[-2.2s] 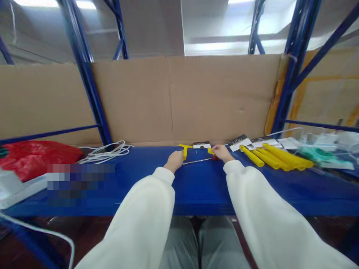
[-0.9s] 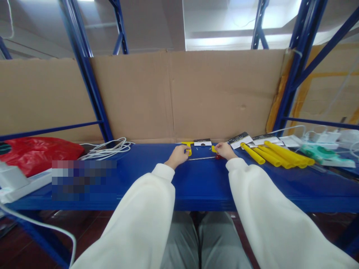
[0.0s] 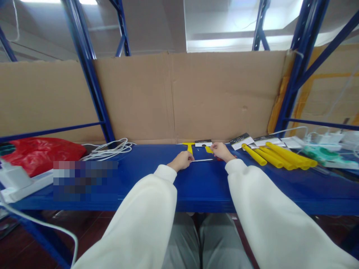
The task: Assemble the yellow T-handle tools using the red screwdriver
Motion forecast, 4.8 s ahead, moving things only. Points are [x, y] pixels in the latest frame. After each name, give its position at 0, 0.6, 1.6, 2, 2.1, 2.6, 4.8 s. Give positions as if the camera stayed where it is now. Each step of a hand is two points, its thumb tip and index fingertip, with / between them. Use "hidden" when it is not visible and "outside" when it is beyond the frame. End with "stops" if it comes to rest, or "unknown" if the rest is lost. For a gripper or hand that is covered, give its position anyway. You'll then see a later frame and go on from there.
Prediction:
small yellow clamp plate: [209, 150] [197, 150] [200, 150] [197, 152] stops
right hand: [211, 149]/[209, 149] [201, 150]/[199, 148] [203, 149]/[201, 148] [202, 148]/[199, 147] [203, 148]/[199, 146] [203, 151]/[197, 149] [210, 149]/[203, 147]

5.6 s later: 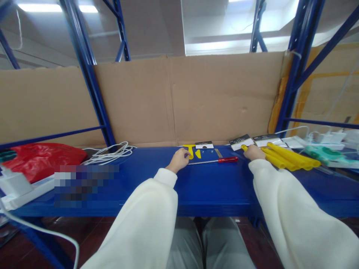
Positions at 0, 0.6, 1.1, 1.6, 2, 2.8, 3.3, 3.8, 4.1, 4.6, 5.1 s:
yellow T-handle tool: [251, 152] [191, 142] [195, 147] [193, 148] [191, 150] [190, 148] [177, 145] [175, 151] [175, 153] [177, 155] [179, 157]
black and white packaging card: [241, 142] [186, 137] [193, 139] [189, 138] [187, 140] [187, 142] [188, 144] [195, 141] [211, 138] [205, 144] [203, 145]
left hand: [187, 156]/[190, 155] [183, 140]/[183, 141] [191, 143]/[190, 142] [187, 139]/[190, 142] [181, 138]/[184, 141] [167, 135]/[179, 139] [178, 140]/[174, 137] [175, 144]/[166, 141] [175, 147]/[174, 143] [176, 147]/[179, 145] [179, 148]/[182, 145]
right hand: [246, 152]/[247, 149] [196, 147]/[193, 143] [197, 151]/[196, 145] [192, 147]/[194, 138] [195, 143]/[199, 145] [197, 140]/[200, 144] [197, 138]/[200, 143] [203, 137]/[207, 136] [218, 136]/[224, 133] [210, 140]/[210, 138] [208, 149]/[205, 148]

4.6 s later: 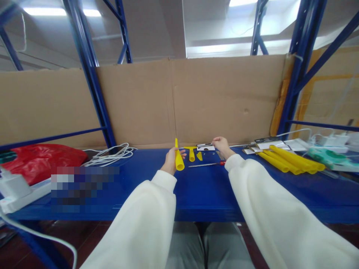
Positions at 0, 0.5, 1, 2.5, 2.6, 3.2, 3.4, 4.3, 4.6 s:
yellow T-handle tool: [178, 158] [181, 159] [182, 160] [176, 165] [174, 166] [176, 169] stops
left hand: [178, 149]/[181, 147] [180, 150]/[183, 147] [182, 150]/[186, 148] [184, 156]/[186, 156] [183, 158]/[184, 158] [183, 163]/[183, 163] stops
right hand: [212, 142]/[212, 140] [210, 151]/[206, 150] [211, 147]/[208, 147] [219, 160]/[219, 162] [219, 164]/[220, 164] [220, 163]/[220, 162] [218, 160]/[220, 160] [218, 162]/[218, 162] [218, 163]/[218, 162]

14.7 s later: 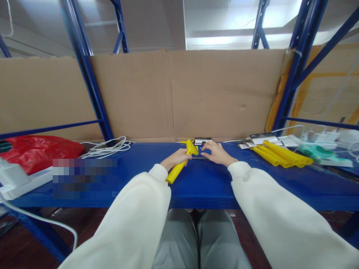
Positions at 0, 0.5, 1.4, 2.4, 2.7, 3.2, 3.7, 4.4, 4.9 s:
yellow T-handle tool: [182, 164] [183, 164] [181, 162] [189, 158] [192, 156] [199, 154] [196, 150] [173, 153] [176, 149]
small metal screw: [196, 152] [197, 153] [214, 149] hidden hidden hidden hidden hidden hidden
right hand: [202, 152]/[201, 152] [198, 151]/[198, 154] [213, 149]/[213, 151] [213, 149]/[212, 150] [215, 145]/[213, 147] [215, 146]/[211, 147] [212, 147]/[208, 148] [207, 153]/[199, 154] [211, 149]/[203, 146]

